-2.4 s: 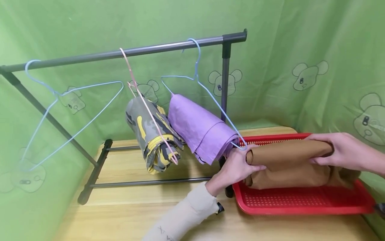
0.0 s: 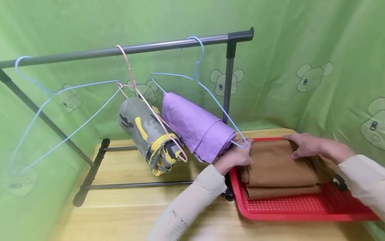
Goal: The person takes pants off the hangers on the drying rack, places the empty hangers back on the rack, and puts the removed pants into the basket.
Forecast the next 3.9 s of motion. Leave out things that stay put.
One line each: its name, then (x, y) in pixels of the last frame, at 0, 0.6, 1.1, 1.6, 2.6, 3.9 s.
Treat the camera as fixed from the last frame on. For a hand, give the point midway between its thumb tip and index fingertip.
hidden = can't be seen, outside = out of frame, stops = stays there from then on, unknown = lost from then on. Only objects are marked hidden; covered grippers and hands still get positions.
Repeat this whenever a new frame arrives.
left hand: (260, 151) (263, 158) (263, 157) (266, 171) (248, 164) (164, 117)
right hand: (295, 148) (293, 154) (290, 144) (281, 124) (239, 100) (235, 100)

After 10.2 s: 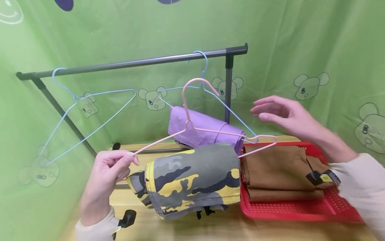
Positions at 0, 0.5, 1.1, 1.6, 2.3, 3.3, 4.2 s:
gray and yellow camouflage pants: (191, 181) (199, 182) (205, 179) stops
pink wire hanger: (192, 137) (206, 137) (214, 134) (220, 135) stops
left hand: (144, 160) (158, 157) (166, 153) (171, 153) (173, 151) (178, 150) (180, 152)
right hand: (265, 111) (285, 131) (254, 161) (243, 162) (241, 165) (246, 161) (250, 155)

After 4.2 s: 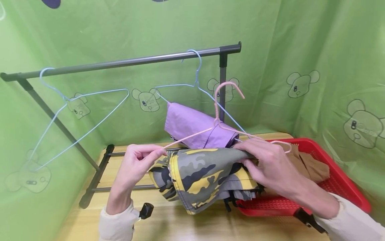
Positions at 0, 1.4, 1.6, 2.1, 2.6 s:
left hand: (176, 152) (167, 154) (166, 152) (169, 152) (173, 152)
right hand: (247, 153) (247, 155) (242, 156) (239, 164) (244, 156)

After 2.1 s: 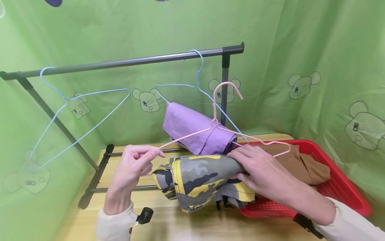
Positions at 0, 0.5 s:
right hand: (240, 165) (247, 158)

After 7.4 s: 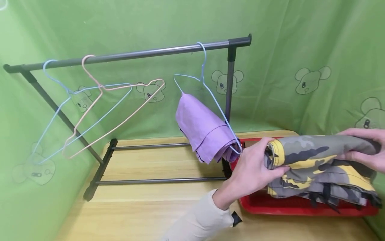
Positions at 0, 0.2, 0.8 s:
gray and yellow camouflage pants: (319, 169) (321, 172) (302, 179)
left hand: (290, 155) (292, 159) (276, 164)
right hand: (338, 145) (338, 149) (311, 155)

